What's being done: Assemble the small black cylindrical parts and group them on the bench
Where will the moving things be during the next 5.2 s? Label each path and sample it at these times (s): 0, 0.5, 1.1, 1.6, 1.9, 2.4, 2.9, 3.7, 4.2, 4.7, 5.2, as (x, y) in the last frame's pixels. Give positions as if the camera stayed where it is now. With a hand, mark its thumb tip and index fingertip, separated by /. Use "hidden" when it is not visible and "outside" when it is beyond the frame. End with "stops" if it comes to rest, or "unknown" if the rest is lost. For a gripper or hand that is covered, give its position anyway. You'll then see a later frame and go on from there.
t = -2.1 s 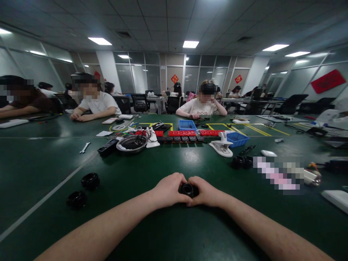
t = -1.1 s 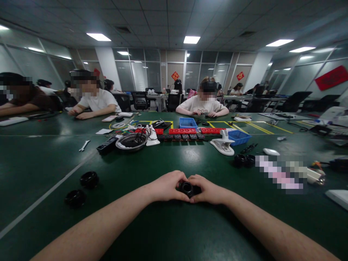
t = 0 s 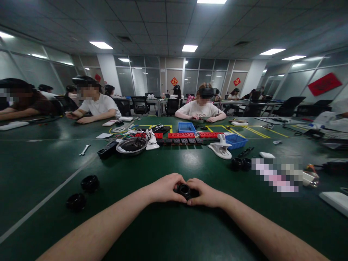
right hand: (187, 206)/(183, 193) (188, 205)/(183, 193) (184, 203)/(190, 192) (186, 209)/(183, 191) (189, 206)/(182, 193) (186, 208)/(183, 194) (181, 203)/(186, 188) (190, 206)/(183, 195) (187, 208)/(186, 192) (185, 206)/(184, 188) (190, 204)/(184, 192)

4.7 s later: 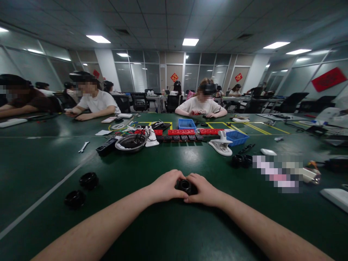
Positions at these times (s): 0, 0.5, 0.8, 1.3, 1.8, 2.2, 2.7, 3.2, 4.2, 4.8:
right hand: (184, 203)/(184, 185) (190, 201)/(183, 189) (190, 200)/(183, 189) (187, 202)/(190, 189) (188, 205)/(184, 190) (189, 202)/(183, 190) (189, 201)/(185, 191) (180, 198)/(188, 187) (189, 202)/(183, 190) (180, 199)/(190, 190)

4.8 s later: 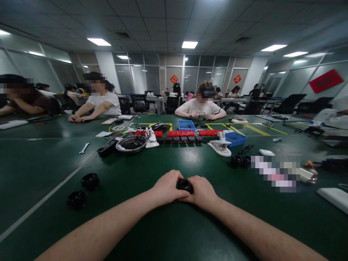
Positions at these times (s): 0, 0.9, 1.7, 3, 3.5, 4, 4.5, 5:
black cylindrical housing: (184, 186) (184, 188) (184, 186) (184, 192) (182, 188) (183, 193) stops
left hand: (189, 195)/(183, 183) (185, 199)/(185, 185) (189, 195)/(182, 183) (186, 202)/(185, 187) (186, 198)/(181, 184) (184, 203)/(183, 188) (189, 204)/(183, 188) (187, 204)/(183, 190)
right hand: (180, 199)/(189, 189) (187, 199)/(183, 191) (182, 200)/(188, 188) (185, 204)/(185, 193) (180, 199)/(185, 185) (187, 206)/(182, 196) (185, 205)/(188, 194) (183, 210)/(180, 189)

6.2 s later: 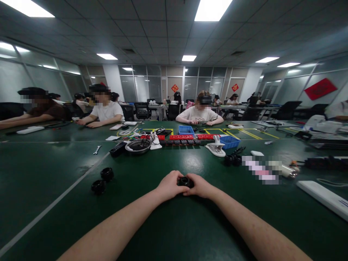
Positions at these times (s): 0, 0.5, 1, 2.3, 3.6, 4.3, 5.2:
right hand: (184, 195)/(186, 184) (185, 193)/(182, 183) (187, 192)/(183, 186) (186, 193)/(181, 184) (181, 189)/(187, 181) (187, 194)/(185, 186) (184, 178)/(185, 167)

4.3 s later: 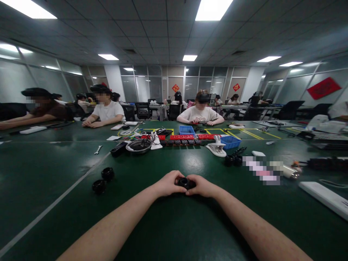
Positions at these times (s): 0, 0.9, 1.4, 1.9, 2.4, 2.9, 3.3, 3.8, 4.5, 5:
black cylindrical housing: (184, 183) (181, 184) (181, 182) (178, 178) (177, 179) (189, 197) (240, 181) (239, 170) (236, 167) (236, 167)
black threaded ring: (184, 181) (183, 179) (194, 167) (194, 176) (193, 175) (193, 175) (193, 175) (193, 175) (193, 175) (211, 192)
left hand: (186, 191)/(184, 181) (187, 195)/(183, 177) (185, 189)/(181, 180) (183, 186)/(180, 175) (181, 187)/(177, 180) (182, 204)/(179, 191) (185, 206)/(175, 206) (184, 206)/(175, 206) stops
right hand: (187, 194)/(186, 186) (185, 179)/(185, 167) (191, 169)/(191, 159) (191, 182)/(193, 167) (189, 189)/(189, 185) (189, 204)/(192, 197) (236, 182)/(240, 182) (234, 170)/(241, 172) (202, 177)/(205, 167) (210, 196)/(205, 185)

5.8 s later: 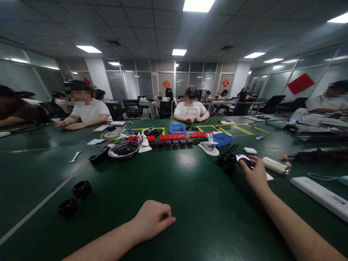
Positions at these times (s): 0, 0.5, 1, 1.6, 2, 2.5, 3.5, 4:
black threaded ring: (245, 163) (233, 166) (235, 166) hidden hidden hidden hidden hidden
black cylindrical assembly: (82, 189) (82, 189) (82, 189) (81, 190) (88, 185) (146, 179) (176, 190) (177, 190)
left hand: (175, 219)/(169, 223) (175, 219)/(169, 223) (175, 223)/(168, 224) (86, 185)/(74, 185) (87, 184)/(83, 180) (144, 184)/(146, 175) (175, 196)/(183, 184) (175, 198)/(182, 185)
right hand: (241, 160)/(249, 155) (230, 168)/(231, 161) (231, 166)/(233, 161) (218, 177)/(221, 184) (219, 176)/(221, 183) (206, 182)/(208, 188) (181, 204)/(173, 191) (181, 202)/(173, 190)

